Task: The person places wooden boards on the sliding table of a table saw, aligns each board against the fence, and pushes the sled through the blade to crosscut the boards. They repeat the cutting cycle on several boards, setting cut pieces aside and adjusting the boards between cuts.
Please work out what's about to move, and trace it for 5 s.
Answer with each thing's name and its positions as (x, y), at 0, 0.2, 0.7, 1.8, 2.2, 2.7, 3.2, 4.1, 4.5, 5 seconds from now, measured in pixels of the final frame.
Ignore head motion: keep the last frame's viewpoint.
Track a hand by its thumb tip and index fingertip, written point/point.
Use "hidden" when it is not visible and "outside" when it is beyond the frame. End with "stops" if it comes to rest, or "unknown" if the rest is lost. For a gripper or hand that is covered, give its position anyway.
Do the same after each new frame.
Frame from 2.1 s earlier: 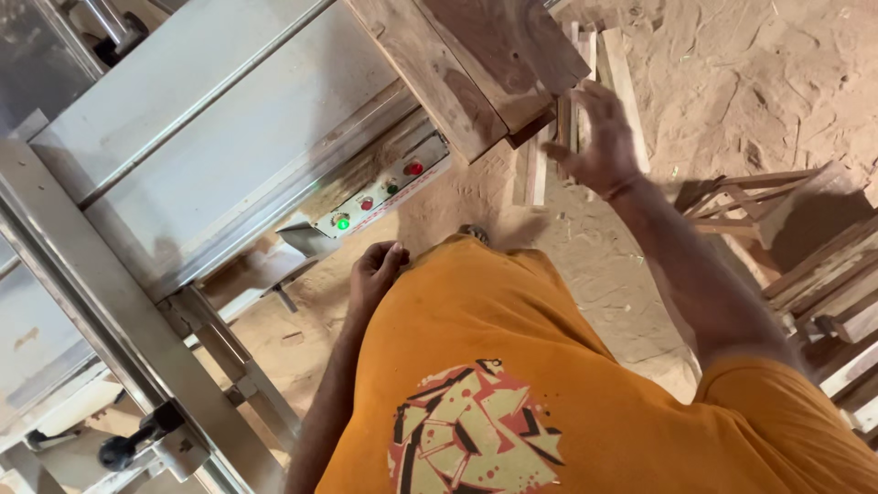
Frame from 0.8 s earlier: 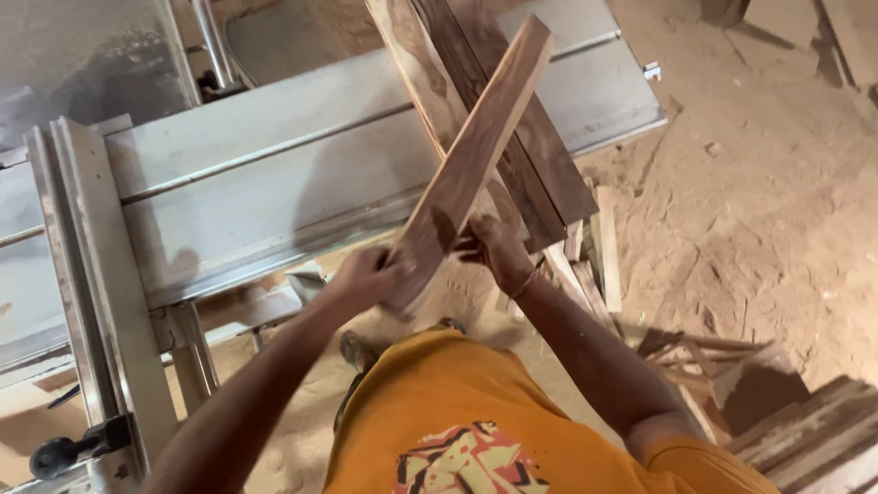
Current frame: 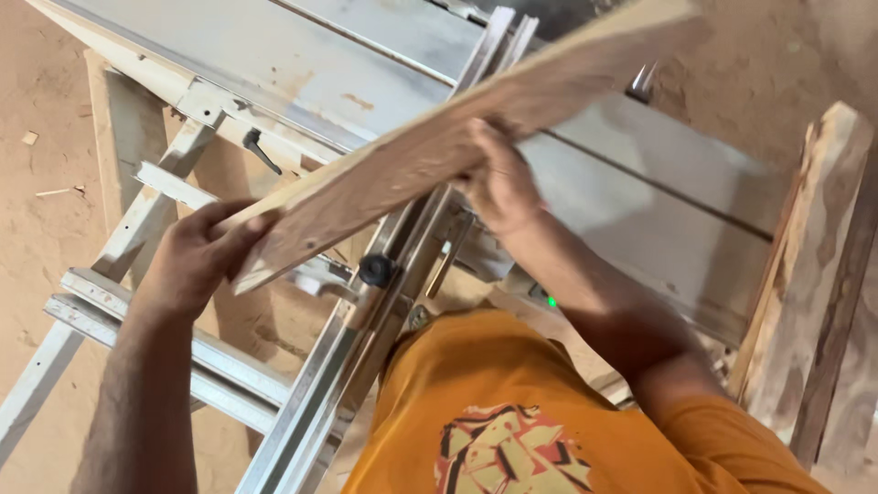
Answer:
brown wooden board: (460, 137) (365, 123) (363, 138) (424, 151) (407, 187) (415, 196) (420, 202) (407, 194) stops
sliding saw table with crosscut fence: (460, 172) (460, 172) (460, 172) (460, 172) (460, 172) (466, 196) (466, 200) (454, 195) stops
metal flip stop with black knob: (329, 279) (329, 279) (329, 279) (314, 304) (289, 308) stops
left hand: (258, 221)/(244, 207) (217, 218)/(217, 218) (253, 224)/(246, 225) (257, 251)/(293, 267) (323, 233)/(323, 237) (370, 232)/(369, 252) (380, 245)/(374, 266) (370, 253)/(365, 269) (367, 252)/(362, 268) (365, 240)/(362, 258)
right hand: (475, 126)/(463, 117) (381, 98)/(377, 105) (350, 172)/(349, 186) (407, 188)/(397, 159) (412, 187)/(398, 148) (441, 172)/(438, 132) (450, 179)/(447, 139) (435, 181)/(434, 142) (433, 181)/(438, 148) (430, 172)/(453, 150)

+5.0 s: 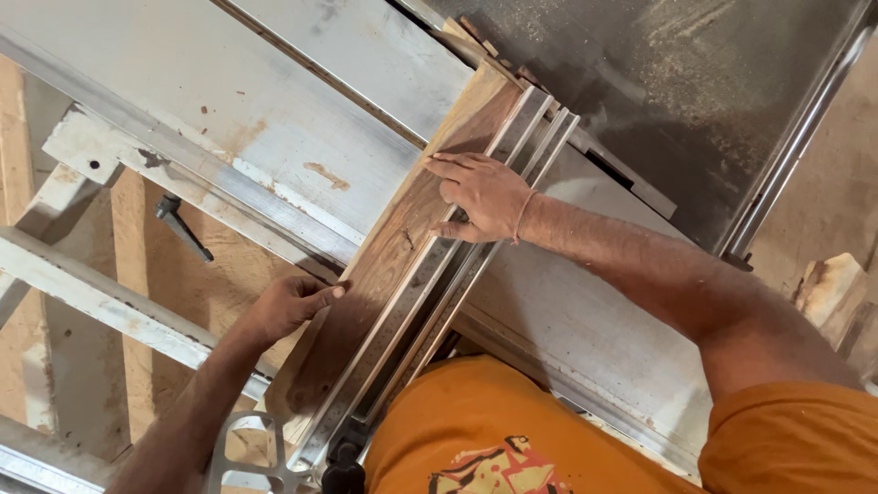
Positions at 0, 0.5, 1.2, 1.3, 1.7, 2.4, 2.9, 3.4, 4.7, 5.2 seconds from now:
brown wooden board: (395, 247) (400, 242) (400, 244) (400, 246) (401, 246) (401, 251) (398, 247) (394, 237) (377, 99) (93, 108)
sliding saw table with crosscut fence: (453, 254) (455, 252) (453, 255) (453, 256) (456, 256) (457, 263) (453, 261) (450, 251) (446, 280) (446, 280)
left hand: (341, 291)/(333, 299) (344, 288)/(333, 298) (347, 292)/(336, 304) (347, 292)/(338, 303) (347, 293)/(341, 303) (343, 305)/(332, 316) (341, 304)/(327, 311) (342, 287)/(327, 304) (295, 136)/(303, 180) outside
right hand: (434, 234)/(463, 204) (435, 232)/(466, 203) (438, 235)/(471, 207) (437, 236)/(471, 207) (437, 235)/(471, 206) (435, 244)/(467, 214) (434, 240)/(465, 213) (432, 224)/(464, 202) (429, 141)/(404, 69) (243, 151)/(193, 19)

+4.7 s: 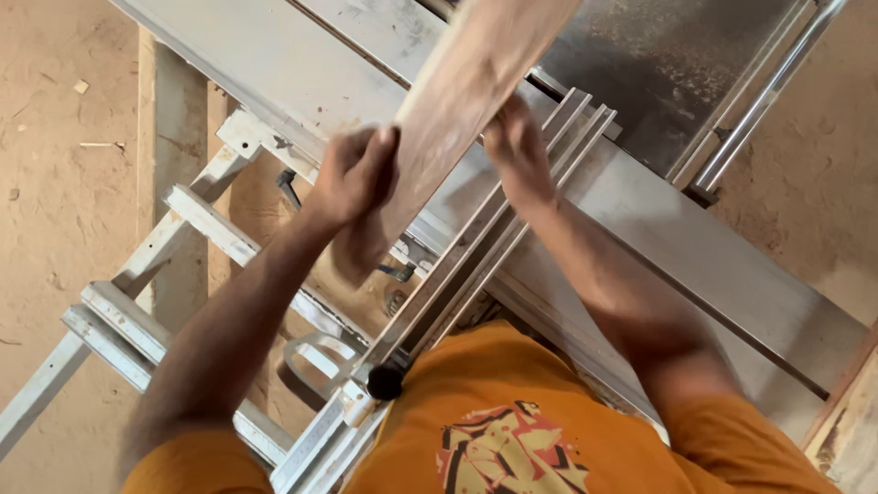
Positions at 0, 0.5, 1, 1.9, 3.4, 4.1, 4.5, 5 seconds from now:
brown wooden board: (453, 103) (260, 105) (461, 156) (504, 184) (471, 232) (473, 232) (468, 229) (458, 220)
sliding saw table with crosscut fence: (491, 233) (491, 233) (491, 233) (491, 233) (522, 236) (525, 240) (524, 242) (512, 230)
left hand: (388, 132)/(390, 171) (53, 187)/(176, 165) (329, 232)/(319, 225) (390, 298)/(371, 298) (412, 289)/(419, 290) (408, 290)/(416, 286) (404, 282)/(411, 281) (404, 272)/(406, 269)
right hand: (490, 130)/(476, 80) (349, 146)/(331, 46) (484, 173)/(442, 126) (480, 214)/(468, 169) (512, 229)/(533, 197) (514, 223)/(535, 194) (511, 216)/(533, 190) (506, 212)/(521, 187)

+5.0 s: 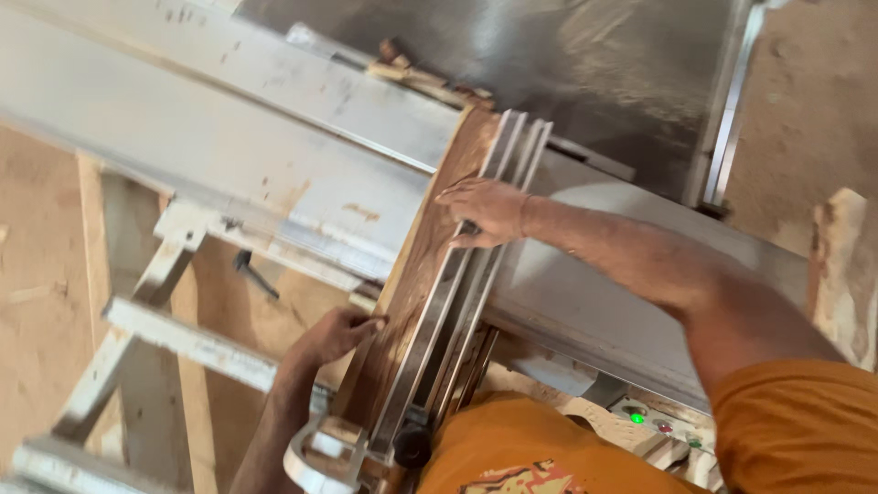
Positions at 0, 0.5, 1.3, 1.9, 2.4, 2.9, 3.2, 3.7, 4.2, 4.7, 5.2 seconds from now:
brown wooden board: (416, 263) (402, 263) (574, 256) outside outside hidden hidden hidden hidden hidden hidden
pale two-tone wooden board: (840, 281) (840, 281) (840, 281) (840, 281) (840, 281) outside outside (822, 467) (781, 368) (371, 286) (347, 251)
sliding saw table with crosscut fence: (464, 261) (457, 242) (468, 257) stops
left hand: (378, 323)/(379, 319) (357, 307)/(359, 310) (651, 268)/(644, 236) (628, 450)/(625, 439) (575, 404)/(568, 401) (582, 407)/(573, 401) (627, 423)/(618, 415) (678, 474)/(652, 476) (624, 463)/(608, 429) (8, 465)/(105, 362) (223, 384)/(220, 375)
right hand: (455, 246)/(461, 222) (443, 294)/(451, 267) (697, 473)/(711, 438) outside outside (741, 493)/(808, 488) outside/(726, 476) (795, 459)/(717, 397) (805, 353)/(787, 309) (461, 291)/(440, 240) (410, 234)/(357, 182)

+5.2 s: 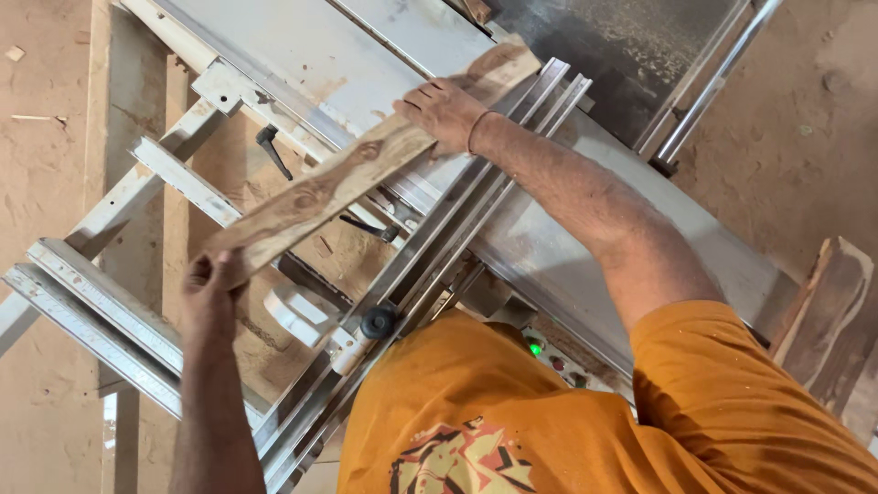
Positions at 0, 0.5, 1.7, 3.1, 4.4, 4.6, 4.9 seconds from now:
pale two-tone wooden board: (364, 165) (398, 179) (397, 195) (373, 139) (395, 127) (396, 137) (398, 158)
sliding saw table with crosscut fence: (466, 199) (466, 199) (466, 199) (447, 230) stops
left hand: (218, 254)/(217, 248) (264, 268)/(250, 288) (318, 242)/(318, 253) (362, 253)/(345, 274) (354, 256)/(339, 275) (354, 253)/(338, 273) (352, 245)/(336, 267)
right hand: (428, 165)/(391, 97) (408, 198)/(397, 153) (420, 205)/(429, 168) (431, 216)/(440, 174) (425, 215)/(449, 193) (423, 213)/(448, 190) (422, 208)/(442, 180)

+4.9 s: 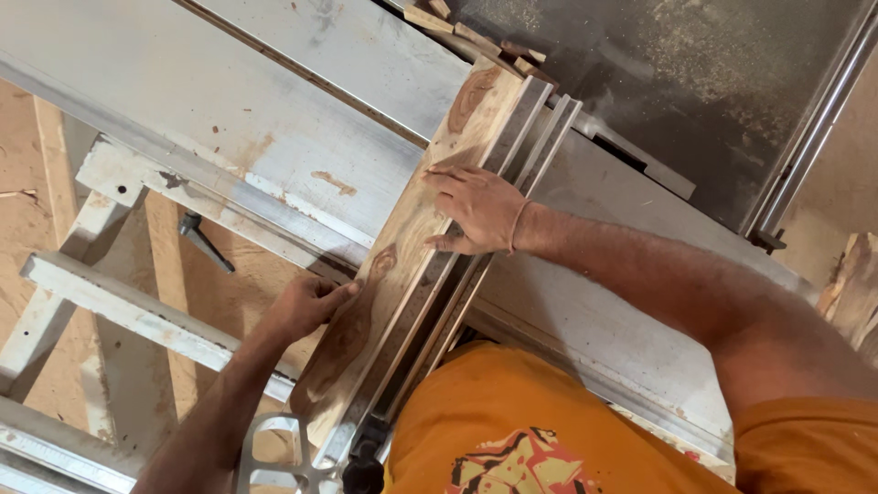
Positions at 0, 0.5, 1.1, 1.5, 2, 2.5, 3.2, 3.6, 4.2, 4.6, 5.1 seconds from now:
pale two-tone wooden board: (407, 247) (403, 249) (392, 240) (374, 161) outside (319, 207) (408, 205) (410, 219) (409, 243) (416, 236) (401, 257)
sliding saw table with crosscut fence: (464, 261) (462, 258) (452, 239) (459, 250) (459, 250) (459, 250) (459, 250) (459, 250) (459, 250) (459, 250) (462, 273)
left hand: (355, 288)/(341, 309) (357, 276)/(347, 294) (350, 265)/(344, 287) (324, 236)/(317, 237) (154, 179)/(175, 139) (20, 352)/(104, 300) (327, 324)/(312, 311) (328, 335)/(314, 324) (353, 286)/(339, 283) (364, 297)/(362, 290) (344, 319)/(348, 307)
right hand: (430, 245)/(447, 204) (430, 235)/(443, 193) (425, 216)/(441, 187) (461, 177)/(458, 165) (97, 120)/outside (343, 214)/(276, 142) (420, 208)/(400, 163) (419, 230)/(403, 181) (427, 231)/(413, 185) (465, 223)/(447, 164) (452, 240)/(450, 179)

